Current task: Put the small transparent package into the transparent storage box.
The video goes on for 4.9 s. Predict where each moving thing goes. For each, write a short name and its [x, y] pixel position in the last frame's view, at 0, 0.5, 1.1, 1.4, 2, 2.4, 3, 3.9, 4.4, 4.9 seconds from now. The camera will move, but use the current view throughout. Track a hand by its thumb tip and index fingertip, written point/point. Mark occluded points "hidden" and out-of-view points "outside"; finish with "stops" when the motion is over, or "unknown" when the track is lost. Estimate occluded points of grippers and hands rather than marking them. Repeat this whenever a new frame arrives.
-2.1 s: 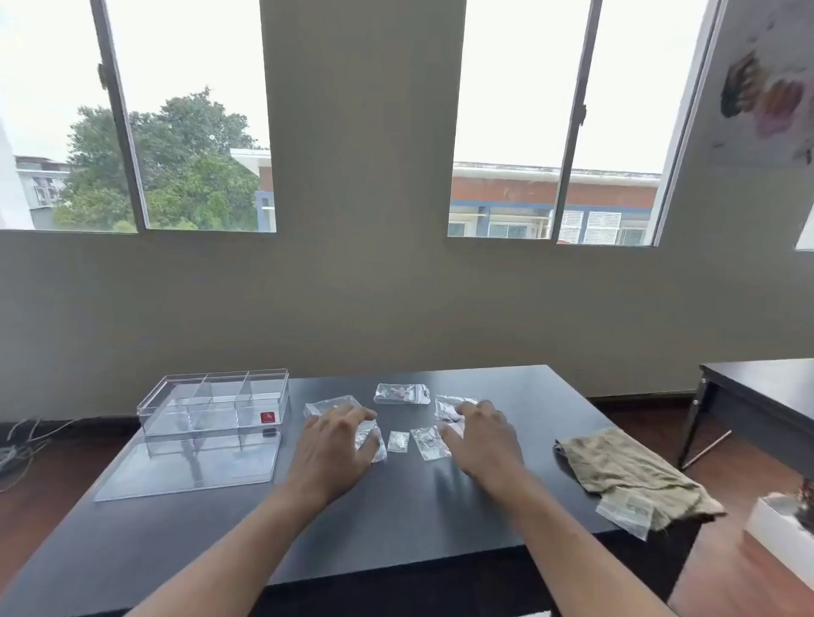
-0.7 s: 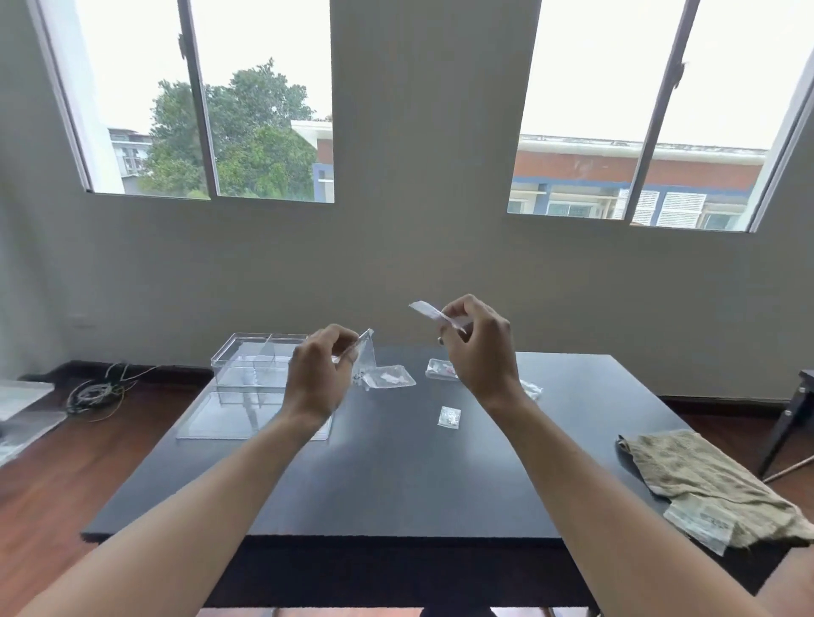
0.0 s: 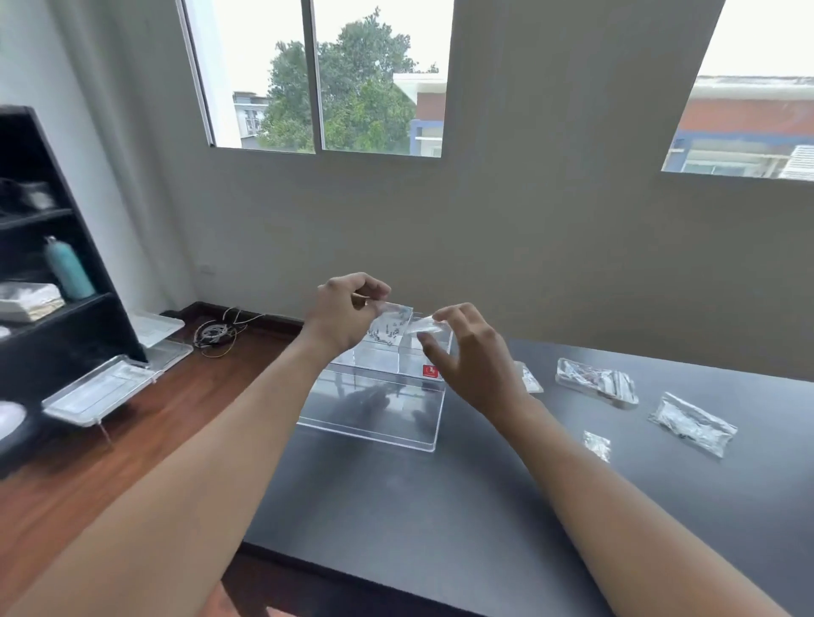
small clear plastic packet: [389, 324] [394, 342] hidden hidden hidden [379, 354] stops
small clear plastic packet: [426, 326] hidden hidden hidden hidden [423, 356] [423, 356] [423, 356] hidden hidden
clear zip bag: [528, 378] [528, 378] [528, 378] [528, 378] [528, 378] [526, 378] [516, 377] [339, 281] [353, 309] hidden
oblong clear packet: [596, 382] [596, 382] [596, 382] [596, 382] [596, 382] [583, 369] [584, 360] [467, 317] [419, 329] [426, 336]
left hand: [383, 305]/[387, 295] [379, 321]/[395, 321] [392, 325]/[393, 338] [395, 323]/[385, 345] [426, 311]/[430, 308] [539, 383]/[525, 358] [489, 379]/[519, 366] [334, 287]/[330, 286] [342, 319]/[349, 302] [365, 319]/[348, 348]
right hand: [424, 335]/[437, 323] [426, 335]/[427, 366] [423, 333]/[437, 366] [425, 334]/[429, 373] [533, 316]/[525, 320] [553, 365]/[602, 353] [607, 382]/[596, 380] [482, 309]/[484, 308] [429, 338]/[422, 327] [418, 357]/[425, 332]

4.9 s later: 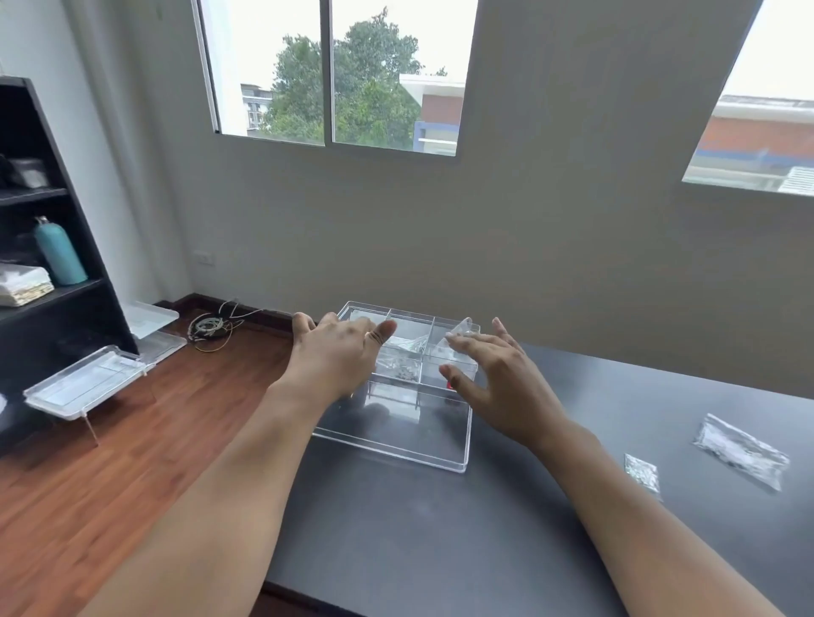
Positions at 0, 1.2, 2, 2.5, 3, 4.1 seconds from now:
tiny square clear packet: [642, 475] [642, 475] [642, 475] [642, 475] [622, 456] [363, 310]
clear zip packet of small parts: [743, 450] [743, 450] [743, 450] [719, 432] [713, 406] [423, 312]
left hand: [388, 321]/[365, 352] [388, 326]/[359, 366] [462, 326]/[461, 329] [700, 498]/[673, 453] [614, 453]/[619, 456] [372, 310]/[375, 308]
right hand: [445, 366]/[450, 337] [429, 361]/[447, 372] [602, 344]/[582, 344] [692, 426]/[733, 427] [724, 433]/[722, 402] [437, 322]/[432, 314]

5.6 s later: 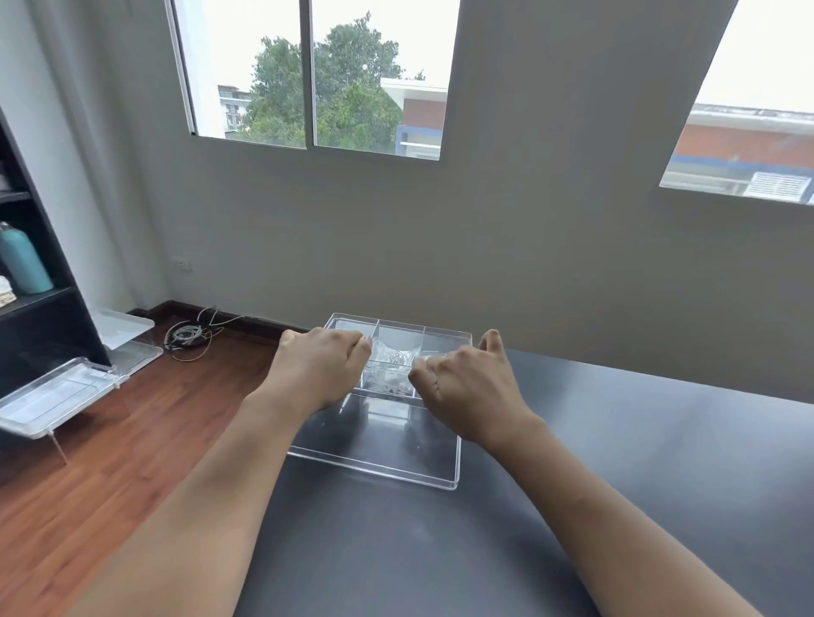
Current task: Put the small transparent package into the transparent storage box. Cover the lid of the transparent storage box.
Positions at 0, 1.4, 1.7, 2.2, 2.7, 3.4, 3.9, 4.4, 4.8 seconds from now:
transparent storage box lid: [375, 440] [364, 450] [375, 427] [380, 333] [404, 316] [400, 340] stops
left hand: [362, 331]/[351, 361] [336, 425]/[338, 401] [337, 449]/[322, 425] [328, 330]/[278, 287] [322, 294]/[315, 265] [327, 328]/[322, 305] [324, 330]/[322, 311] [325, 330]/[324, 313] [343, 333]/[342, 314]
right hand: [420, 356]/[449, 391] [415, 470]/[427, 469] [442, 420]/[452, 432] [434, 421]/[480, 316] [438, 367]/[503, 273] [433, 374]/[477, 299] [434, 376]/[465, 317] [434, 382]/[449, 332] [433, 376]/[453, 329]

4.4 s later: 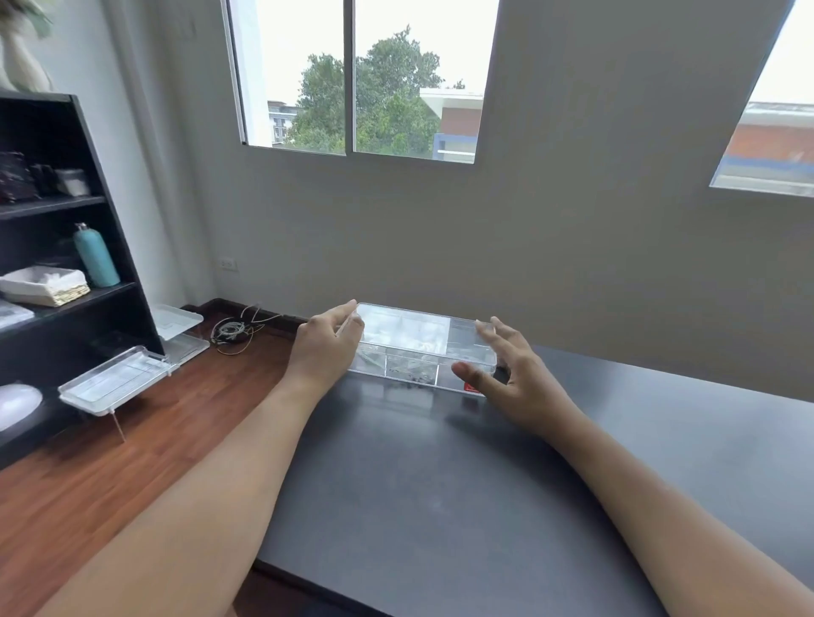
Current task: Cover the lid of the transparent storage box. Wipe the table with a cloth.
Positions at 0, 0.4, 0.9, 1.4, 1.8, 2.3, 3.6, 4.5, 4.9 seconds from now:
beige cloth with white tag: hidden hidden hidden hidden outside outside outside [718, 495] outside
left hand: [356, 317]/[356, 302] [373, 320]/[373, 304] [376, 317]/[376, 304] [362, 318]/[362, 299] [587, 333]/[584, 328] outside outside [646, 422]/[634, 416] [614, 418]/[610, 399]
right hand: [458, 369]/[475, 323] [457, 363]/[479, 321] [458, 365]/[475, 327] [522, 363]/[531, 342] [713, 385]/[707, 387] outside outside [684, 480]/[662, 424] [783, 540]/[736, 484]

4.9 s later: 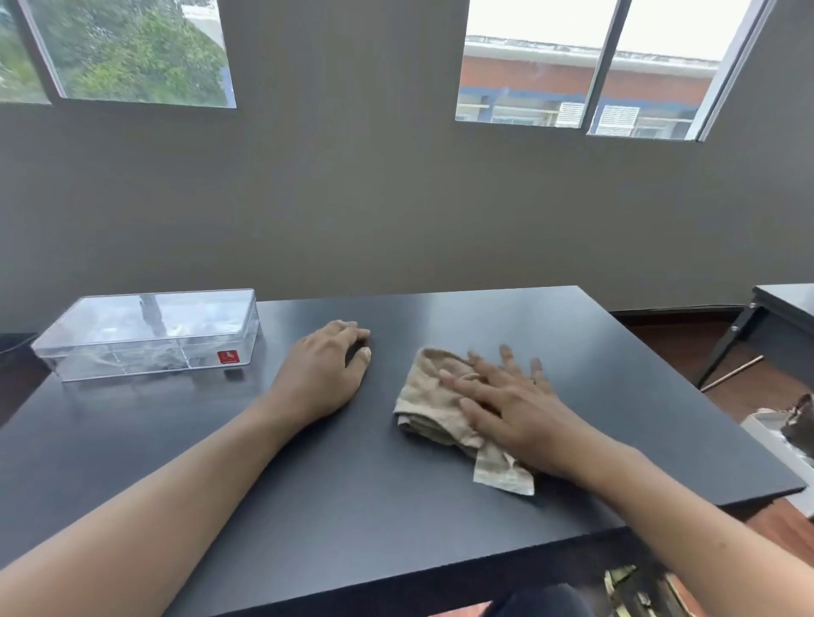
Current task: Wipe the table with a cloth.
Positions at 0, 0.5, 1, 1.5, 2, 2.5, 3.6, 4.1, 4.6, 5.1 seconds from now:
beige cloth with white tag: [452, 405] [397, 355] [560, 335] [519, 406] [586, 325] [472, 364] [373, 361] [176, 473] [167, 533] [147, 490]
left hand: [363, 348]/[365, 331] [356, 345]/[364, 329] [400, 368]/[404, 342] [402, 347]/[410, 322] [408, 349]/[409, 319] [385, 344]/[391, 319] [176, 491]/[204, 453] [18, 480]/[29, 430] [30, 478]/[57, 435] [11, 467]/[91, 447]
right hand: [465, 400]/[443, 370] [367, 385]/[380, 333] [544, 332]/[559, 311] [496, 442]/[477, 383] [561, 308]/[568, 305] [455, 386]/[438, 348] [356, 372]/[358, 342] [115, 505]/[130, 432] [154, 567]/[142, 486] [77, 516]/[96, 450]

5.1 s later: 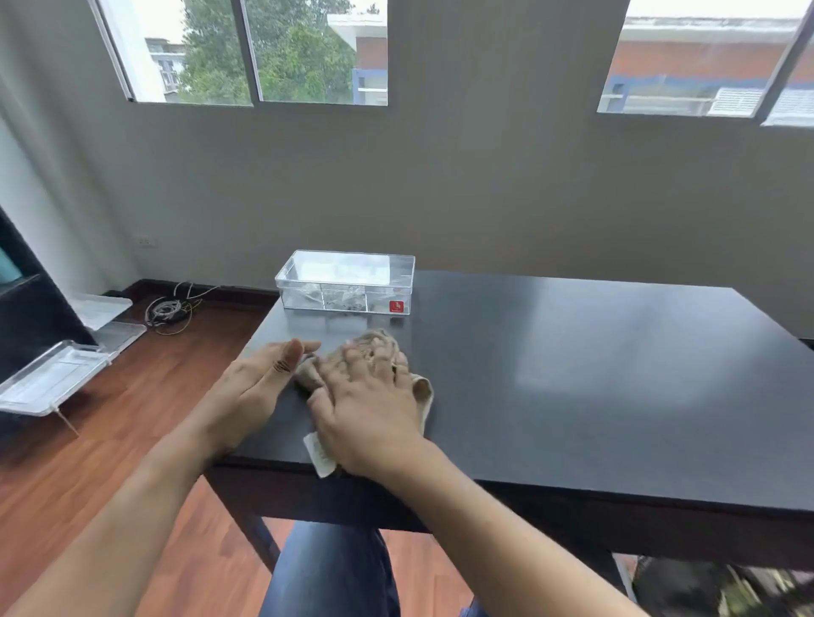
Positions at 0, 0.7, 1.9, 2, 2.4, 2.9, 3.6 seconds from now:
beige cloth with white tag: [366, 379] outside [545, 364] [548, 379] [568, 381] [786, 405] outside
left hand: [298, 344]/[322, 347] [561, 382]/[552, 364] [502, 299]/[496, 291] [514, 311]/[500, 316] [540, 323]/[530, 320] [812, 330]/[812, 320] outside
right hand: [321, 388]/[323, 351] outside [540, 360]/[508, 340] [573, 360]/[559, 322] [598, 361]/[601, 365] outside outside

